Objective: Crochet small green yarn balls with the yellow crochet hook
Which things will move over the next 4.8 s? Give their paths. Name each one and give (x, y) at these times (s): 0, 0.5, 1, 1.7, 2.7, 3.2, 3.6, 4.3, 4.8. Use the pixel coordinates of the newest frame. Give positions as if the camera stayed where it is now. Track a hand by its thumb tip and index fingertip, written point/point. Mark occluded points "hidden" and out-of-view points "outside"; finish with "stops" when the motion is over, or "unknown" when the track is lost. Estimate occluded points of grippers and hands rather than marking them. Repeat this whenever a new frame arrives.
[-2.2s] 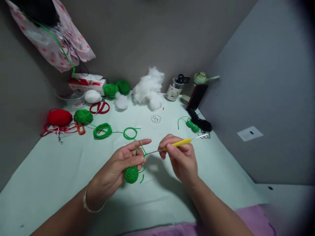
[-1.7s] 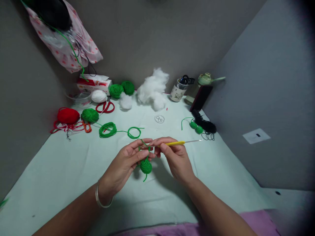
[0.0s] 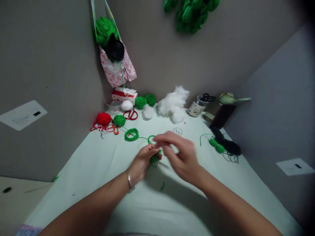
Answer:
yellow crochet hook: hidden hidden (167, 150) (147, 169) (168, 182) (175, 184) (217, 152) (193, 156) (200, 148)
small green crocheted ball: (155, 159) (153, 160) (148, 154) (153, 152) (156, 165) hidden hidden hidden (161, 154)
orange thread snips: (116, 130) (132, 124) (160, 114) (177, 156) hidden hidden (175, 168) stops
green working yarn strand: hidden hidden hidden (156, 144) hidden hidden (167, 172) (164, 151) hidden
left hand: (156, 140)/(159, 140) (160, 149)/(159, 146) (157, 142)/(152, 145) (154, 137)/(147, 147) (162, 156)/(161, 153) (173, 162)/(163, 170) (170, 159)/(167, 162) (163, 159)/(159, 168) (163, 148)/(168, 149)
right hand: (166, 144)/(155, 143) (119, 136)/(113, 137) (163, 118)/(161, 114) (176, 162)/(164, 146) (158, 168)/(153, 159) (163, 163)/(157, 150) (201, 139)/(194, 134) (178, 157)/(171, 163) (186, 145)/(180, 148)

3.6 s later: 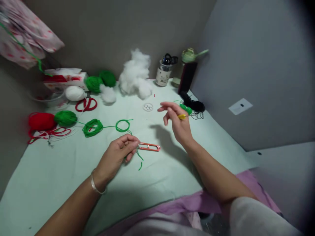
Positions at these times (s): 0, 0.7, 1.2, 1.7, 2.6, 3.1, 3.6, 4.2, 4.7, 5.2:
yellow crochet hook: (182, 117) (159, 131) (165, 119) (165, 119) (166, 135) (175, 113) (165, 120) (153, 129) (151, 135) (145, 139)
small green crocheted ball: hidden hidden (129, 140) (130, 138) (138, 147) (149, 125) (160, 112) stops
orange thread snips: (149, 147) (149, 147) (149, 147) (149, 147) (149, 147) (149, 147) (149, 147) (148, 127) (156, 120) (156, 120)
green working yarn strand: (139, 155) (132, 135) hidden hidden (128, 135) (127, 134) (126, 139) (124, 137) (124, 146) (130, 147)
left hand: (139, 141)/(138, 145) (132, 143)/(130, 155) (128, 132)/(136, 130) (136, 139)/(135, 134) (141, 147)/(144, 148) (142, 141)/(143, 142) (135, 142)/(138, 144) (123, 133)/(126, 132) (117, 129)/(121, 137) (124, 132)/(129, 143)
right hand: (166, 108)/(159, 106) (142, 138)/(138, 146) (150, 121)/(147, 126) (150, 120)/(147, 125) (150, 143)/(147, 152) (160, 112)/(156, 115) (159, 120)/(156, 122) (156, 129)/(154, 133) (137, 142)/(142, 148) (133, 141)/(138, 150)

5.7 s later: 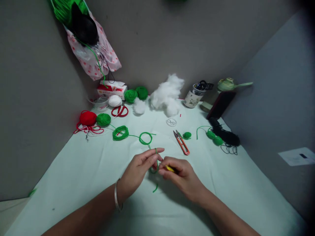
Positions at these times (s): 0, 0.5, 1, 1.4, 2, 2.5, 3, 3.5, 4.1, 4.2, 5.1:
yellow crochet hook: (170, 169) (177, 156) (173, 157) (174, 156) (175, 156) (179, 158) (175, 158) (175, 158) (173, 159) (173, 160) (184, 157)
left hand: (161, 155)/(165, 152) (163, 157)/(163, 156) (159, 161)/(166, 158) (161, 161)/(163, 154) (161, 162)/(161, 162) (159, 155)/(157, 158) (162, 158)/(159, 160) (163, 160)/(161, 157) (163, 161)/(162, 162) (163, 161)/(162, 161) (157, 152)/(154, 154)
right hand: (157, 170)/(163, 178) (166, 156)/(165, 167) (160, 161)/(162, 162) (161, 158)/(164, 160) (160, 157)/(163, 160) (163, 158)/(164, 158) (163, 158)/(164, 163) (163, 159)/(165, 164) (162, 161)/(164, 165) (161, 161)/(164, 166) (185, 153)/(169, 156)

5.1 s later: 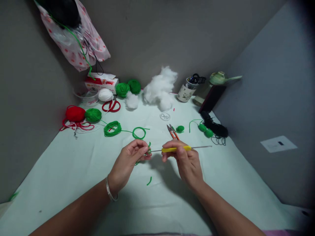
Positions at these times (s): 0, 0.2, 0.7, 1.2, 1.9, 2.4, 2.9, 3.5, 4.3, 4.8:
yellow crochet hook: (176, 149) (176, 151) (164, 178) (159, 176) (175, 146) (174, 147) (175, 145) (177, 146) (175, 151) (178, 147)
green working yarn strand: (149, 150) (148, 149) (147, 148) (147, 146) (150, 150) (154, 152) (156, 152) (156, 154) (151, 153) (151, 151)
left hand: (150, 146)/(147, 148) (148, 146)/(145, 143) (149, 145)/(146, 142) (149, 145)/(144, 142) (150, 146)/(148, 144) (154, 151)/(152, 149) (155, 154)/(153, 148) (147, 143)/(152, 148) (131, 140)/(140, 163) (140, 142)/(143, 146)
right hand: (177, 145)/(162, 149) (164, 150)/(161, 151) (160, 165)/(148, 162) (157, 163)/(149, 162) (168, 143)/(160, 147) (162, 150)/(157, 147) (164, 145)/(159, 145) (167, 146)/(162, 146) (165, 153)/(160, 153) (169, 149)/(164, 148)

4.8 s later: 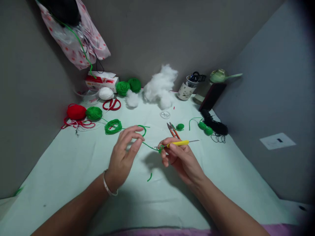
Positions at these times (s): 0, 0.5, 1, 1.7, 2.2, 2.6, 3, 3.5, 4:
yellow crochet hook: (178, 144) (177, 145) (178, 145) (178, 150) (177, 153) (162, 138) (160, 137) (172, 155) (175, 143)
green working yarn strand: (152, 147) (155, 152) (155, 149) (151, 146) (150, 147) (143, 144) (143, 141) (150, 150) (150, 146)
left hand: (140, 138)/(143, 143) (134, 131)/(153, 134) (151, 151)/(160, 148) (157, 150)/(154, 138) (159, 152)/(152, 142) (147, 140)/(141, 141) (144, 138)/(138, 140) (158, 147)/(151, 149) (157, 152)/(151, 132)
right hand: (169, 145)/(164, 144) (166, 146)/(160, 146) (169, 146)/(162, 146) (164, 149)/(159, 147) (160, 152)/(156, 151) (150, 181)/(148, 171) (193, 141)/(189, 144) (155, 155)/(149, 148) (159, 147)/(155, 147)

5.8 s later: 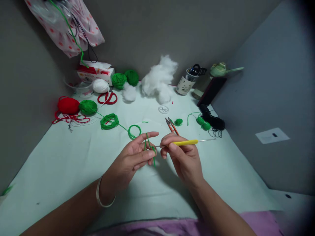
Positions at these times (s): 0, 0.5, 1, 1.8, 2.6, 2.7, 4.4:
yellow crochet hook: (185, 143) (187, 137) (183, 144) (181, 147) (167, 177) (162, 179) (163, 179)
green working yarn strand: (152, 147) (151, 143) (153, 145) (151, 144) (151, 142) (152, 143) (149, 140)
left hand: (158, 150)/(159, 134) (152, 147)/(156, 135) (156, 148)/(158, 137) (158, 149)/(155, 132) (157, 147)/(154, 133) (158, 147)/(156, 134) (157, 146)/(153, 131)
right hand: (170, 145)/(165, 144) (176, 137)/(172, 141) (167, 145)/(162, 144) (163, 147)/(158, 145) (159, 157)/(149, 153) (159, 158)/(148, 154) (157, 157)/(144, 154)

